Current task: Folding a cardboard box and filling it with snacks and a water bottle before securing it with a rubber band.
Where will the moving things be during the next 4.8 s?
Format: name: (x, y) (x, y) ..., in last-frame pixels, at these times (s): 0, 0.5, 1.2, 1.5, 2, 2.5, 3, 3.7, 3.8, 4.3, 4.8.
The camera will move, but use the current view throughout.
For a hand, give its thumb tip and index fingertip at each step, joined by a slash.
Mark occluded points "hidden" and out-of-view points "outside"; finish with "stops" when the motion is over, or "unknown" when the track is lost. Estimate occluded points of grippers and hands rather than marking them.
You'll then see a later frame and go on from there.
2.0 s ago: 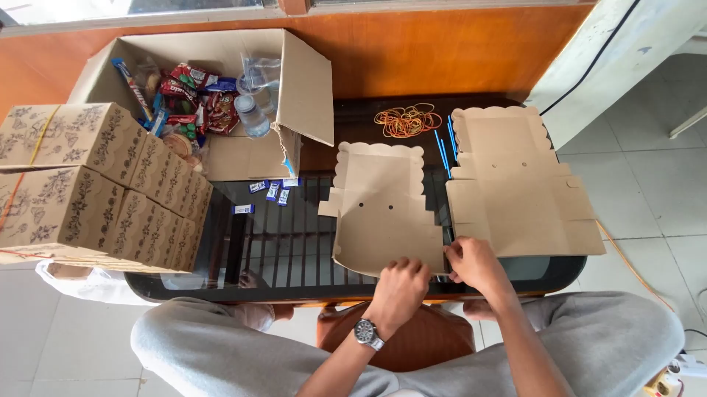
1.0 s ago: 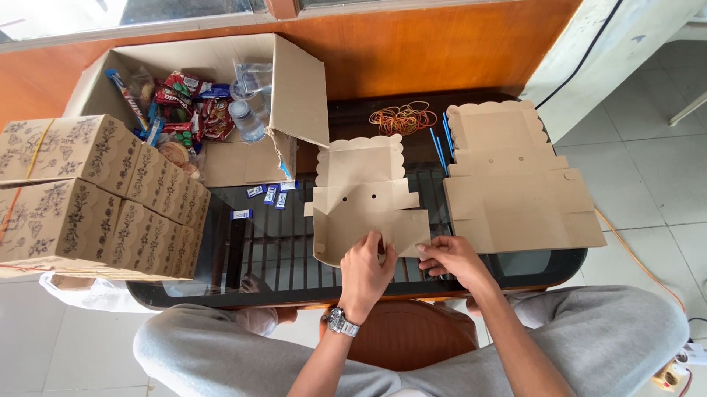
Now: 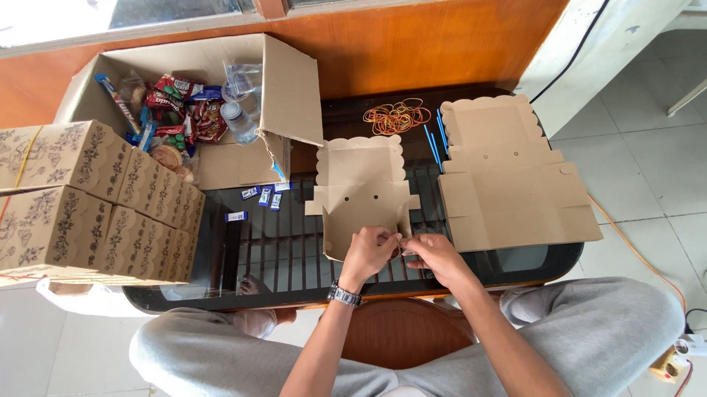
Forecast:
left hand: (395, 236)/(394, 237) (398, 238)/(396, 234) (397, 237)/(397, 234) (398, 243)/(398, 239) (391, 243)/(392, 235) (391, 250)/(388, 239) (394, 244)/(387, 238) (375, 210)/(377, 215) (381, 202)/(382, 210) (390, 207)/(391, 204) (386, 214)/(385, 211)
right hand: (405, 241)/(399, 247) (402, 241)/(399, 248) (403, 240)/(400, 245) (408, 240)/(403, 245) (403, 224)/(407, 237) (391, 198)/(397, 198) (378, 193)/(387, 192) (389, 215)/(388, 194) (391, 216)/(389, 202) (391, 225)/(398, 202) (408, 227)/(408, 228)

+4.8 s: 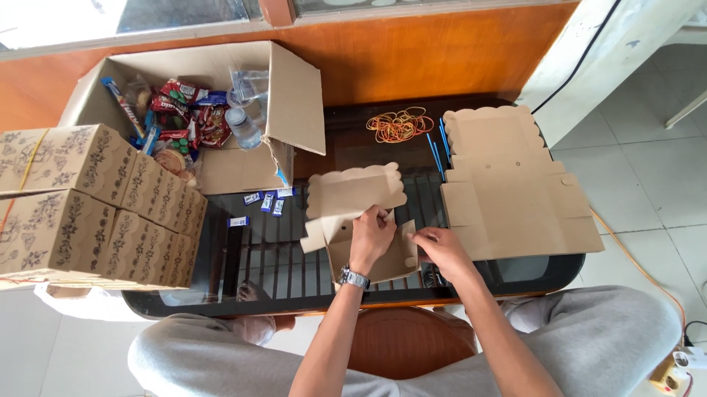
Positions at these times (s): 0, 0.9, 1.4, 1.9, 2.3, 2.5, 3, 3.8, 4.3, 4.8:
left hand: (389, 222)/(388, 219) (392, 227)/(401, 232) (397, 224)/(400, 223) stops
right hand: (411, 236)/(411, 237) (405, 228)/(405, 235) (405, 226)/(406, 232) stops

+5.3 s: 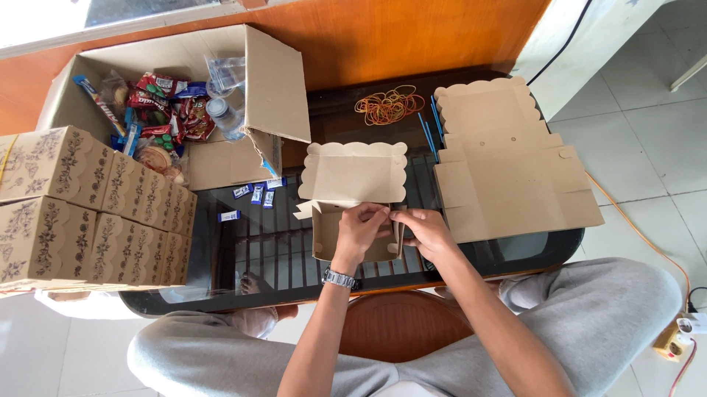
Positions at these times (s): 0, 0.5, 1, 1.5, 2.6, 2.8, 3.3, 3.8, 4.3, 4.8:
brown cardboard snack box with scalloped lid: (353, 202) (352, 206) (347, 209) (347, 208) (352, 213) (348, 213) (353, 212) (361, 216) (367, 218) (363, 214)
left hand: (388, 211)/(389, 209) (390, 214)/(389, 212) (384, 217)/(386, 214) (381, 218)/(385, 219) (327, 234)/(311, 230) (319, 245)/(315, 242) (318, 250)/(316, 242) (309, 250)/(306, 238) (311, 248)/(313, 236) (316, 236)/(318, 236)
right hand: (389, 214)/(392, 216) (395, 215)/(395, 214) (395, 214)/(394, 216) (391, 215)/(388, 216) (389, 218)/(400, 212) (333, 215)/(327, 207) (312, 214)/(302, 224) (321, 207)/(319, 212) (316, 215)/(332, 212) (337, 213)/(334, 194)

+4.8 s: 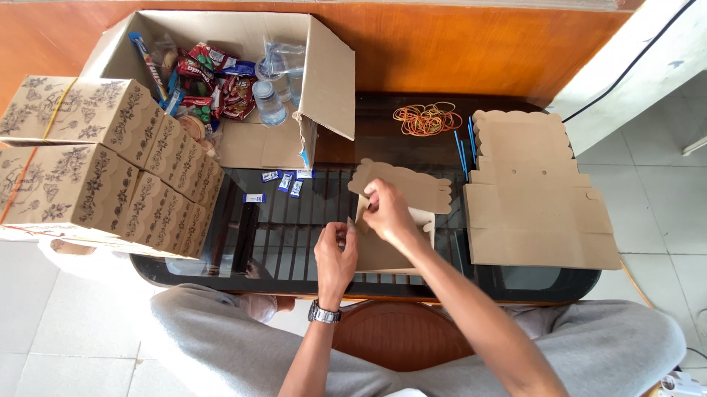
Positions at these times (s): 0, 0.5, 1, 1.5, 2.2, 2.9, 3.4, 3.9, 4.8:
brown cardboard snack box with scalloped lid: (398, 217) (396, 219) (398, 220) (399, 224) (404, 223) (403, 222) (405, 223) (407, 218) (422, 232)
left hand: (349, 231)/(350, 231) (348, 232)/(353, 234) (354, 233)/(356, 233) (356, 231)/(360, 235) (363, 241)/(356, 224) (363, 240)/(362, 226) (359, 217)/(354, 220) (364, 201)/(362, 188) (372, 221)/(374, 207)
right hand: (370, 212)/(370, 193) (365, 231)/(363, 225) (368, 241)/(366, 234) (357, 243)/(361, 236) (367, 229)/(363, 230) (368, 227)/(362, 229) (367, 236)/(362, 231) (387, 212)/(384, 212) (381, 184)/(385, 183)

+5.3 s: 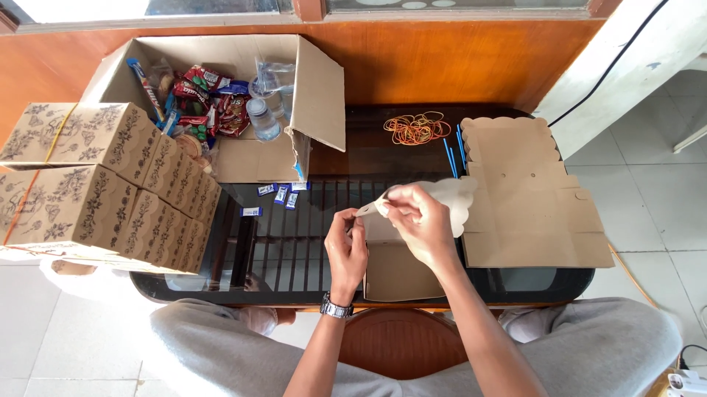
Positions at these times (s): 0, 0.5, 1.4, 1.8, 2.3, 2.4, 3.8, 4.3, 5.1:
left hand: (354, 222)/(361, 219) (369, 219)/(371, 216) (377, 224)/(378, 222) (381, 226)/(379, 224) (383, 229)/(387, 225) (382, 229)/(387, 225) (370, 209)/(367, 205) (471, 222)/(466, 218) (449, 229)/(452, 220)
right hand: (384, 207)/(388, 194) (391, 220)/(389, 215) (389, 231)/(388, 224) (387, 232)/(389, 227) (386, 234)/(391, 224) (386, 235)/(389, 225) (468, 220)/(470, 211) (470, 223)/(468, 221) (456, 222)/(457, 218)

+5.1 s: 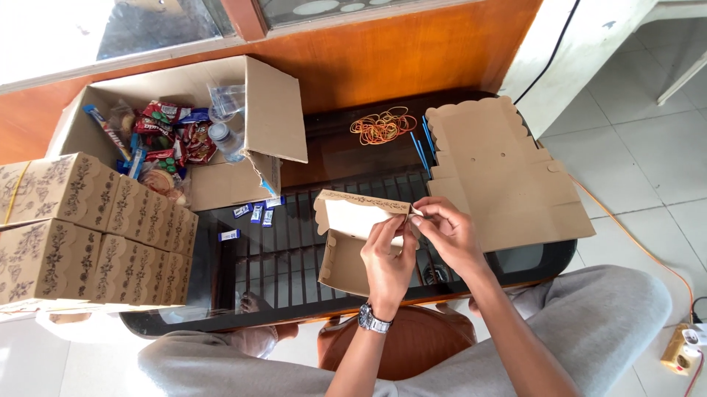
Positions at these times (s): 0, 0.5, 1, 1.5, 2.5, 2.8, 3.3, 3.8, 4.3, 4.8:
brown cardboard snack box with scalloped lid: (363, 239) (365, 244) (364, 243) (364, 243) (357, 233) (360, 232) (357, 223) (360, 242) (353, 238) (331, 230)
left hand: (405, 227)/(407, 217) (412, 226)/(410, 219) (412, 226)/(409, 220) (410, 224)/(409, 218) (396, 218)/(396, 207) (387, 227)/(395, 220) (358, 242)/(362, 218) (356, 233)/(360, 232) (334, 232)/(337, 233) (326, 238)/(322, 228)
right hand: (414, 218)/(414, 214) (416, 218)/(413, 215) (414, 219)/(411, 221) (416, 221)/(415, 215) (404, 223)/(408, 214) (410, 207)/(416, 206) (388, 212)/(388, 205) (382, 232)/(377, 232) (363, 228)/(365, 224) (208, 101)/(202, 95)

